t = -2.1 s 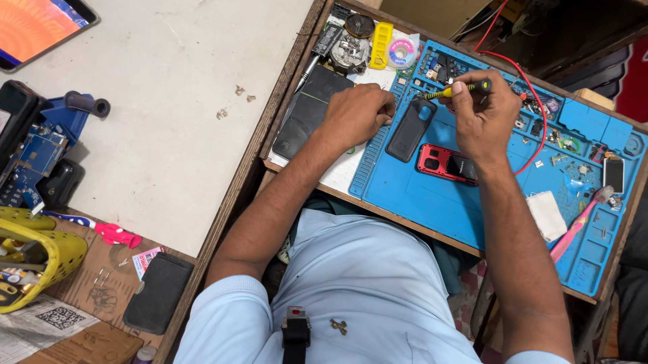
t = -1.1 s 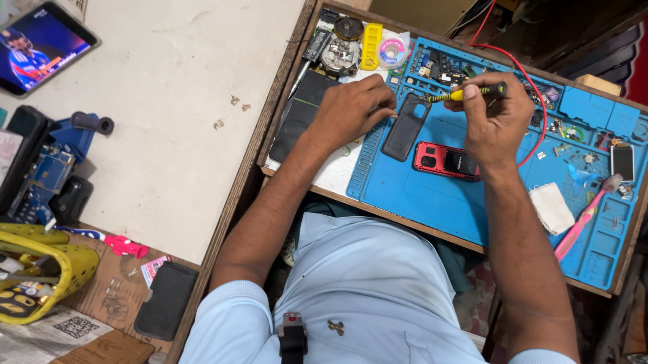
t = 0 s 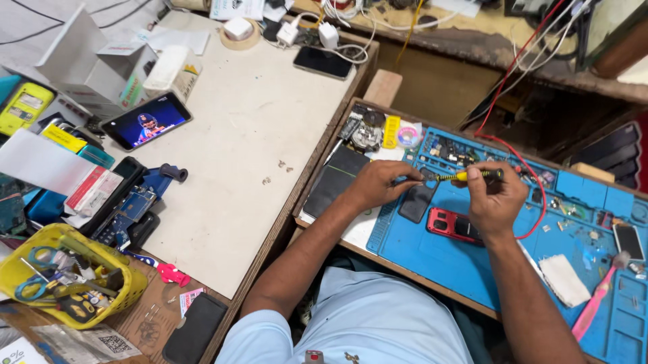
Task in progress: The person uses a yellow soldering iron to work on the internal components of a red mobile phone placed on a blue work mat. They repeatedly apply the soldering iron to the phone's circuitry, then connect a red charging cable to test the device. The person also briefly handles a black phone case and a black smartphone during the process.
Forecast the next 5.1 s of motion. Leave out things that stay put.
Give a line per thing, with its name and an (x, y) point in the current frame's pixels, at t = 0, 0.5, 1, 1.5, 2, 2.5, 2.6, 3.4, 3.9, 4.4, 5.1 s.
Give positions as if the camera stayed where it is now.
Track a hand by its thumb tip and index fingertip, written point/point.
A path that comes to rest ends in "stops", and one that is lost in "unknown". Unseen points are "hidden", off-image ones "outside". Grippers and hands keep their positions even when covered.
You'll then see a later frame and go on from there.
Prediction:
yellow and black screwdriver-like tool: (463, 176) (472, 175) (488, 173) (477, 180) (470, 184) (473, 184) (472, 185) (544, 230) (520, 251) (511, 245) (502, 239)
left hand: (419, 187)/(419, 177) (413, 183)/(410, 177) (406, 184)/(403, 179) (407, 182)/(407, 177) (422, 190)/(421, 183) (425, 193)/(424, 186) (425, 193)/(424, 185) (445, 243)/(461, 200) (447, 243)/(460, 215) (449, 244)/(462, 216) (459, 246)/(469, 220)
right hand: (472, 167)/(472, 167) (480, 169)/(480, 169) (497, 165)/(494, 166) (484, 174)/(507, 158) (470, 184)/(510, 182) (466, 188)/(502, 188) (465, 189)/(500, 189) (527, 231)/(583, 234) (504, 253)/(552, 258) (495, 250)/(539, 253) (481, 249)/(505, 231)

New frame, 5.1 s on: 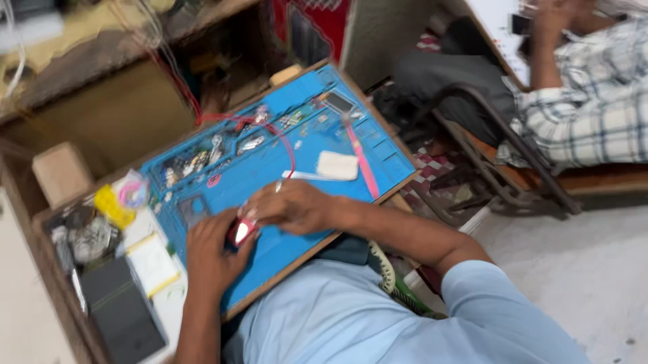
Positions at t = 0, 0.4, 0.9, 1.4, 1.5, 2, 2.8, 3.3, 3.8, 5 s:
yellow and black screwdriver-like tool: (259, 215) (263, 216) (233, 241) (225, 255) (222, 261) (214, 258) (248, 214) (252, 259) (262, 238) (266, 221)
red and black keypad phone: (242, 230) (241, 232) (237, 236) (235, 236) (237, 236) (230, 233) (227, 231) (225, 232) (222, 229) (197, 222)
left hand: (256, 237)/(238, 213) (255, 243)/(237, 218) (248, 250)/(227, 226) (249, 250)/(228, 227) (249, 249)/(229, 226) (247, 250)/(226, 227) (245, 242)/(222, 220) (232, 231)/(220, 219) (233, 229)/(221, 216) (210, 222)/(194, 208)
right hand: (262, 232)/(254, 210) (258, 234)/(248, 211) (261, 226)/(259, 203) (260, 223)/(257, 200) (256, 218)/(253, 197) (254, 222)/(247, 205) (270, 186)/(269, 174) (275, 231)/(245, 221) (280, 216)/(253, 203) (287, 192)/(275, 178)

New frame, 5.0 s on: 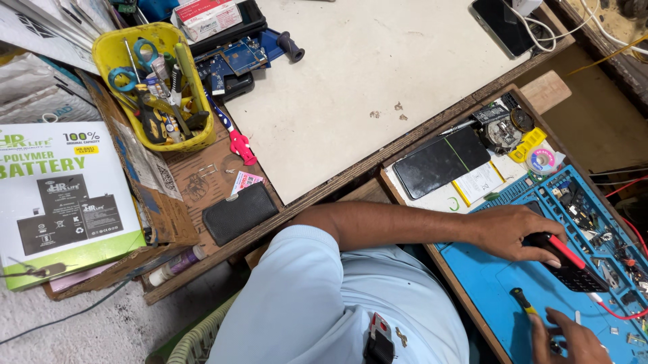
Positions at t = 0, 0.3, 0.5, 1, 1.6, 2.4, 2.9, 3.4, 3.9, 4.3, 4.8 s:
yellow and black screwdriver-like tool: (531, 311) (535, 313) (535, 313) (535, 313) (535, 313) (535, 313) (535, 313) (535, 313) (535, 313) (556, 324) (550, 323)
red and black keypad phone: (567, 263) (567, 275) (560, 280) (555, 283) (559, 275) (599, 278) (594, 282) (595, 281) (603, 230) (599, 221) (583, 227)
red charging cable: (638, 238) (638, 238) (638, 238) (636, 255) (633, 245) (639, 245) stops
left hand: (554, 267)/(561, 249) (548, 278)/(560, 264) (545, 281)/(562, 270) (541, 283)/(559, 273) (558, 273)/(570, 255) (580, 278)/(587, 277) (579, 283)/(565, 286) (575, 278)/(580, 279) (577, 243)/(577, 232) (574, 233)/(576, 227) (565, 238)/(570, 225)
right hand: (540, 322)/(558, 310) (591, 316)/(621, 313) (582, 312)/(601, 306) (563, 320)/(572, 310) (552, 307)/(559, 308) (591, 315)/(584, 308) (587, 313)/(580, 307) (589, 314)/(578, 305) (569, 321)/(586, 330) (556, 342)/(570, 333) (573, 332)/(594, 324)

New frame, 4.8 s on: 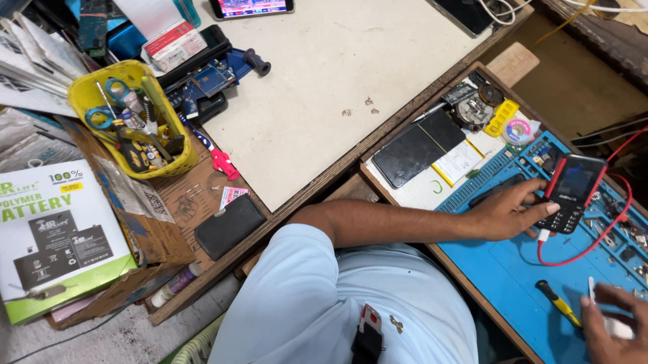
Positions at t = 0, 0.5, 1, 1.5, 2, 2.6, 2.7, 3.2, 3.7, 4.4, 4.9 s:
red and black keypad phone: (569, 194) (590, 231) (596, 239) (603, 247) (611, 248) (610, 252) (610, 253) (602, 241) (577, 214) (569, 213) (566, 215)
red charging cable: (613, 222) (613, 222) (613, 222) (613, 222) (613, 222) (613, 222) (613, 222) (613, 222) outside outside outside
left hand: (552, 208)/(557, 194) (562, 242)/(580, 220) (550, 263)/(594, 215) (552, 266)/(580, 234) (559, 270)/(591, 234) (561, 272)/(589, 240) (561, 268)/(588, 240) (561, 249)/(577, 233) (560, 244)/(567, 224) (558, 231)/(559, 228) (564, 234)/(565, 232)
right hand: (580, 301)/(599, 291) (574, 253)/(573, 249) (582, 263)/(579, 255) (593, 268)/(591, 263) (595, 269)/(597, 260) (596, 274)/(594, 260) (597, 274)/(595, 260) (589, 269)/(601, 255) (566, 261)/(565, 258) (567, 263)/(569, 262) (566, 262)/(563, 259)

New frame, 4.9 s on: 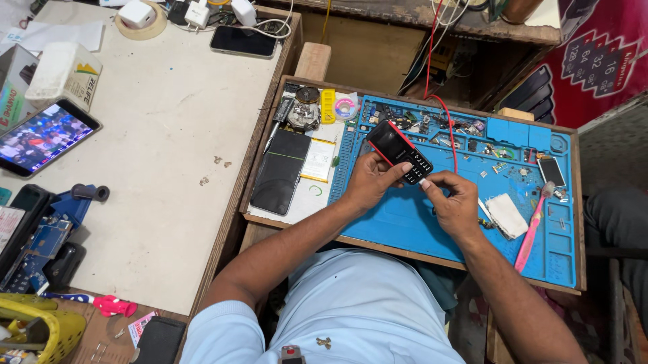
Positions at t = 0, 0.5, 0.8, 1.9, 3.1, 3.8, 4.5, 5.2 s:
red and black keypad phone: (399, 152) (398, 150) (395, 149) (408, 159) (401, 154) (412, 164) (433, 168) (411, 187)
black phone back cover: (367, 148) (367, 148) (367, 148) (367, 148) (367, 148) (367, 148) (367, 148) (361, 162)
red charging cable: (451, 129) (450, 129) (451, 130) (459, 131) (468, 135) (480, 129) stops
left hand: (406, 166)/(408, 163) (404, 164)/(405, 161) (402, 163)/(402, 157) (405, 168)/(408, 159) (403, 167)/(408, 159) (409, 183)/(412, 174) (369, 163)/(373, 129) (363, 168)/(370, 131)
right hand: (425, 183)/(423, 181) (427, 181)/(430, 173) (425, 184)/(433, 172) (416, 189)/(440, 157) (432, 184)/(441, 176) (429, 184)/(440, 164) (452, 182)/(460, 178) (431, 207)/(433, 193)

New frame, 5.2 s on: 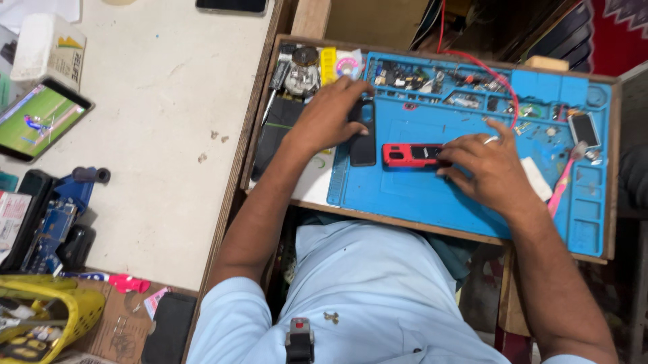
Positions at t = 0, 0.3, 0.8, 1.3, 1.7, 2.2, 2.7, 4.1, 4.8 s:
red and black keypad phone: (417, 156) (414, 163) (411, 166) (416, 164) (413, 163) (413, 165) (395, 171) (392, 168) (403, 161)
black phone back cover: (362, 131) (367, 117) (417, 165) (422, 162) (412, 160) (413, 163) (384, 177) (389, 176) (404, 165)
left hand: (364, 138)/(370, 96) (362, 117)/(360, 101) (387, 158)/(396, 152) (382, 195)/(390, 153) (384, 184)/(389, 152) (389, 166)/(387, 153) (380, 174)/(376, 159) (373, 171)/(380, 156) (383, 171)/(389, 150)
right hand: (440, 176)/(442, 161) (428, 181)/(437, 151) (432, 181)/(437, 164) (437, 182)/(434, 163) (426, 183)/(421, 166) (428, 183)/(422, 167) (417, 185)/(410, 168) (399, 186)/(398, 168) (423, 174)/(426, 163)

